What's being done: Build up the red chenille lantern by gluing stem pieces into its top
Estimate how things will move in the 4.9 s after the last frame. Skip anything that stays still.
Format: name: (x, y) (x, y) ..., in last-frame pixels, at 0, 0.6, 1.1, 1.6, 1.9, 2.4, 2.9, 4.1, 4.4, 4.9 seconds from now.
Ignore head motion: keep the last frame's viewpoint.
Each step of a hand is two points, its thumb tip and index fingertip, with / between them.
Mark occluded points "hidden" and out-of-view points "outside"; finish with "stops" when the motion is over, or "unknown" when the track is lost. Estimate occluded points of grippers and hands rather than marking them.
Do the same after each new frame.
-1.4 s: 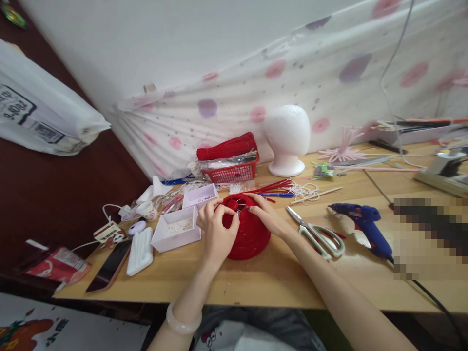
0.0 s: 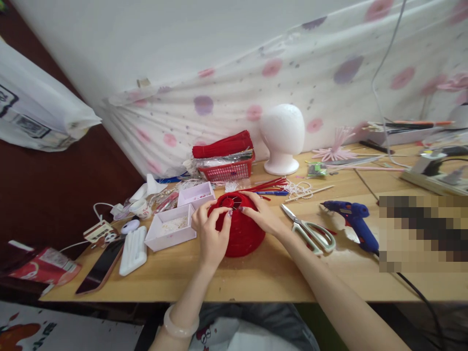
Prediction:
red chenille lantern: (238, 224) (239, 225) (238, 224) (230, 222) (226, 221) (219, 213) (223, 210) (220, 195) (232, 195) (230, 196)
left hand: (225, 213)/(229, 211) (224, 211)/(227, 211) (234, 212)/(239, 218) (197, 210)/(199, 215) (192, 209)/(197, 227) (219, 204)/(229, 199) (229, 201)/(234, 193) (229, 183)/(234, 189) (235, 194)/(235, 182) (228, 189)/(225, 184)
right hand: (241, 208)/(237, 193) (240, 207)/(238, 193) (236, 212)/(243, 184) (247, 198)/(249, 185) (244, 202)/(244, 191) (247, 200)/(243, 195) (247, 202)/(244, 194) (256, 191)/(254, 184) (250, 203)/(250, 188) (239, 212)/(244, 193)

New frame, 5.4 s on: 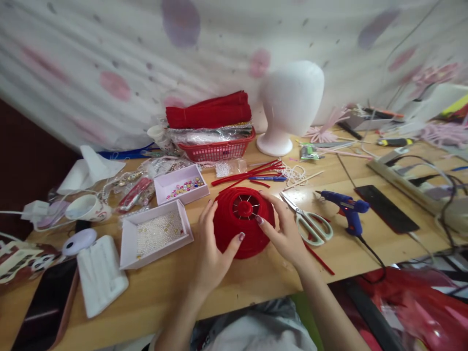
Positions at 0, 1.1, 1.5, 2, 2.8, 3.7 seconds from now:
left hand: (237, 230)/(217, 203) (245, 241)/(255, 226) (248, 238)/(253, 224) (248, 239)/(254, 225) (248, 240)/(255, 224) (233, 249)/(238, 235)
right hand: (257, 216)/(259, 194) (273, 221)/(265, 202) (277, 221)/(270, 204) (262, 213)/(260, 218) (270, 198)/(265, 199) (302, 179)/(299, 177)

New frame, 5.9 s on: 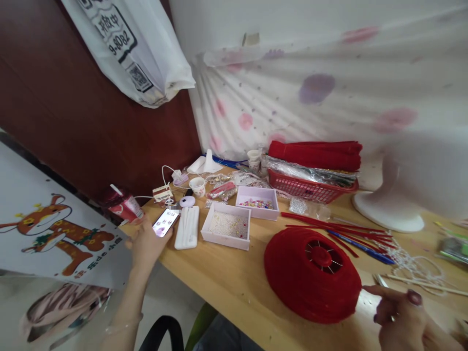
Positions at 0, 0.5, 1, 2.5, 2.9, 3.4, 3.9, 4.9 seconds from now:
red chenille lantern: (312, 274) (312, 274) (312, 274) (313, 278) (317, 280) (316, 300) (315, 295) (311, 292)
left hand: (169, 226)/(147, 215) (175, 217)/(155, 212) (173, 219)/(161, 215) (236, 227)/(282, 232) (287, 261)/(276, 237) (303, 284)/(289, 238) (279, 256)/(275, 226) (303, 294)/(286, 239)

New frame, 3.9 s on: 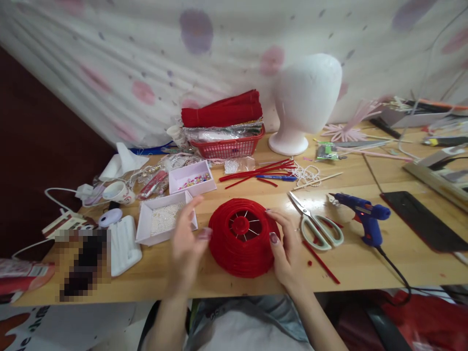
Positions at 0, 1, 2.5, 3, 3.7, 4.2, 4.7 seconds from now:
red chenille lantern: (243, 237) (241, 238) (240, 237) (241, 236) (245, 229) stops
left hand: (203, 226)/(195, 199) (238, 241)/(215, 204) (235, 241)/(219, 206) (236, 240)/(221, 208) (233, 229)/(227, 206) (220, 235)/(212, 211) (221, 247)/(209, 218)
right hand: (271, 234)/(268, 215) (263, 232)/(259, 208) (269, 238)/(265, 211) (268, 239)/(266, 212) (269, 248)/(274, 231) (279, 238)/(281, 243) unknown

